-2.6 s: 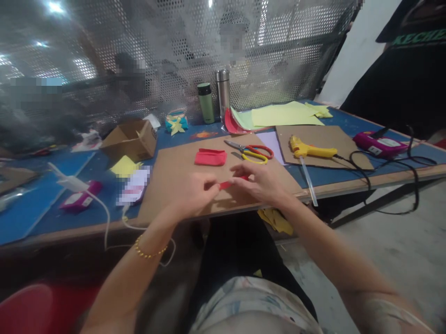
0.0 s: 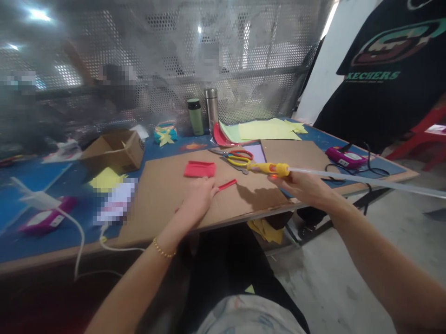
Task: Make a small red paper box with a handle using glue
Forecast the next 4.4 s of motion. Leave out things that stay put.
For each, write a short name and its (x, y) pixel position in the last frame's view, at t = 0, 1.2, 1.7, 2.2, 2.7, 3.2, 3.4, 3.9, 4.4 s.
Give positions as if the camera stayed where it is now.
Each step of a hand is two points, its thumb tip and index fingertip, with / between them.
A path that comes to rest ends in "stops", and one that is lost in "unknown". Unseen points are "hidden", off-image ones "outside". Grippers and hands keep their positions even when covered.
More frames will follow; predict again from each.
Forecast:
red paper strip: (220, 188) (220, 188) (219, 189) (219, 188) (219, 188) (217, 189) (218, 188) (208, 197) (208, 197)
yellow hot glue gun: (272, 170) (257, 177) (251, 180) (258, 175) (255, 178) (249, 180) (246, 181) (244, 181) (240, 184)
left hand: (216, 188)/(213, 193) (215, 187)/(215, 190) (216, 187)/(215, 190) (215, 187)/(215, 190) (215, 187)/(215, 190) (213, 188)/(215, 192) (213, 188)/(215, 191) (190, 205)/(193, 207) (190, 205)/(193, 209)
right hand: (268, 178)/(281, 187) (254, 184)/(264, 191) (249, 187)/(258, 194) (258, 182)/(265, 190) (254, 185)/(264, 193) unknown

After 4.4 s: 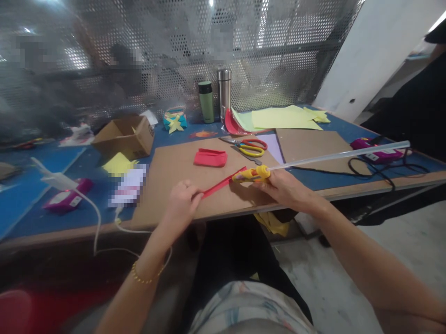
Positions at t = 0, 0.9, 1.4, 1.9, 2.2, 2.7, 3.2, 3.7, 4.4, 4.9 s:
yellow hot glue gun: (254, 174) (231, 187) (223, 192) (218, 194) (223, 191) (217, 193) (215, 196) (217, 196) (314, 152) hidden
left hand: (200, 193)/(203, 197) (195, 196)/(196, 201) (189, 200)/(191, 204) (187, 200)/(192, 202) (187, 199)/(192, 202) (187, 199)/(192, 203) (186, 199)/(191, 204) (186, 199)/(191, 204) (185, 197)/(188, 199) (187, 193)/(191, 194)
right hand: (251, 182)/(261, 191) (231, 195)/(247, 201) (222, 200)/(242, 206) (217, 202)/(235, 210) (221, 200)/(238, 207) (217, 202)/(234, 208) (216, 203)/(232, 211) (218, 203)/(235, 210) (310, 161)/(310, 167) unknown

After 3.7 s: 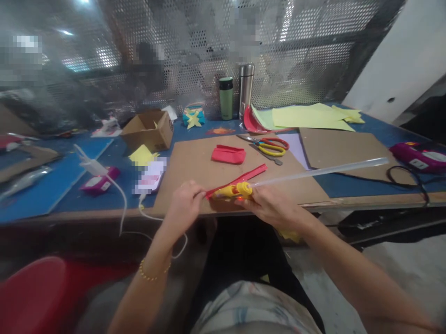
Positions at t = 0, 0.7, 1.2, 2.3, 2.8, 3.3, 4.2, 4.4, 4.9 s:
red paper strip: (236, 181) (233, 180) (236, 179) (230, 184) (237, 181) (235, 182) (257, 170) (258, 169) (248, 175)
yellow hot glue gun: (236, 191) (345, 153) hidden (343, 154) stops
left hand: (203, 191)/(207, 197) (203, 189)/(205, 192) (204, 186)/(207, 188) (203, 190)/(209, 188) (221, 188)/(227, 185) (230, 188)/(232, 186) (239, 179)/(253, 170) (238, 180)/(256, 169) (231, 185)/(240, 178)
right hand: (235, 199)/(253, 207) (340, 162)/(339, 169) unknown

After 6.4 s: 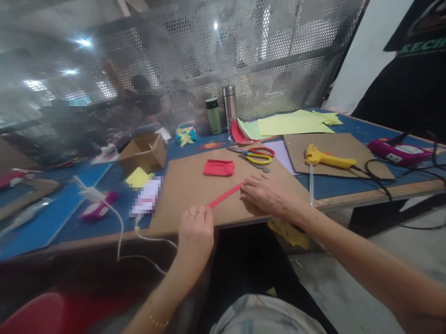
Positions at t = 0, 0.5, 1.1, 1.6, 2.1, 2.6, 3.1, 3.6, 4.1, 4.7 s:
red paper strip: (224, 197) (214, 203) (210, 205) (232, 144) (237, 158) (231, 165) (232, 163) (236, 151) (230, 159) (241, 148)
folded red paper box: (219, 168) (219, 168) (225, 168) (218, 176) (222, 180) (221, 181) (219, 185) (222, 178) (217, 184) (223, 160)
left hand: (204, 216)/(208, 211) (199, 199)/(206, 196) (223, 170)/(226, 165) (221, 176)/(214, 174) (224, 179)/(221, 175) (227, 173)/(226, 176) (220, 182)/(218, 180) (223, 170)/(222, 169) (223, 180)/(229, 173) (215, 145)/(208, 140)
right hand: (242, 194)/(246, 197) (218, 201)/(219, 203) (221, 200)/(222, 202) (234, 152)/(236, 153) (235, 162)/(239, 168) (230, 169)/(236, 173) (234, 166)/(236, 171) (235, 157)/(241, 161) (221, 166)/(232, 171) (236, 155)/(239, 157)

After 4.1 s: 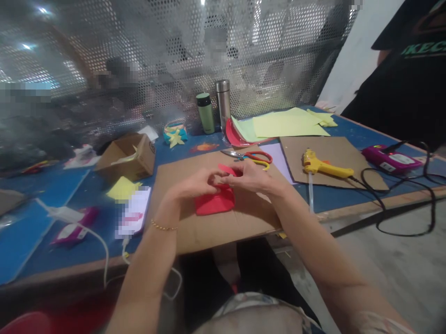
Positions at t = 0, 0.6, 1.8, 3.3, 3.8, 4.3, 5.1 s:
red paper strip: (228, 171) (239, 157) (241, 160) (279, 188) (196, 188) (252, 162) (291, 199)
folded red paper box: (215, 199) (220, 171) (219, 168) (231, 188) (238, 190) (238, 190) (223, 193)
left hand: (220, 193)/(227, 185) (211, 154)/(201, 145) (210, 180)/(218, 166) (227, 195)/(237, 196) (195, 186)/(196, 188) (242, 199)/(232, 198) (222, 207)/(224, 213)
right hand: (218, 180)/(230, 183) (234, 164)/(237, 167) (236, 166)/(235, 159) (236, 193)/(228, 190) (158, 217)/(153, 224) (255, 169)/(256, 176) (254, 188)/(250, 191)

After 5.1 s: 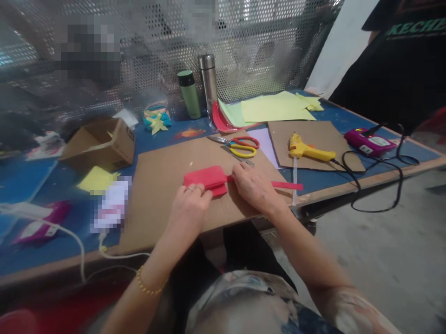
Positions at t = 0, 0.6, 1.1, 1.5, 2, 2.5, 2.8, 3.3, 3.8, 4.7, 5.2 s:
red paper strip: (275, 185) (254, 178) stops
folded red paper box: (207, 181) (205, 179) (204, 179) (205, 179) (204, 180) (205, 182) (204, 182) (205, 181) (204, 181) (205, 181) (197, 181)
yellow hot glue gun: (307, 150) (303, 148) (298, 149) (302, 147) (278, 172) (251, 183) (249, 182) (250, 181) (251, 182) (304, 151) (297, 152)
left hand: (206, 196)/(209, 201) (206, 194)/(210, 193) (206, 196)/(210, 194) (207, 197)/(214, 193) (207, 198)/(212, 195) (208, 197)/(212, 195) (208, 198)/(212, 195) (208, 198)/(213, 194) (208, 198)/(213, 195) (207, 198)/(213, 195) (205, 197)/(209, 195)
right hand: (239, 176)/(235, 179) (311, 151)/(307, 155) (309, 153)/(304, 155) (304, 154)/(310, 151) (272, 183)/(293, 196) (253, 193)/(252, 198) (252, 194)/(250, 197) (249, 190)/(263, 201) (248, 191)/(268, 201) (286, 162)/(287, 164) (307, 156)/(301, 147)

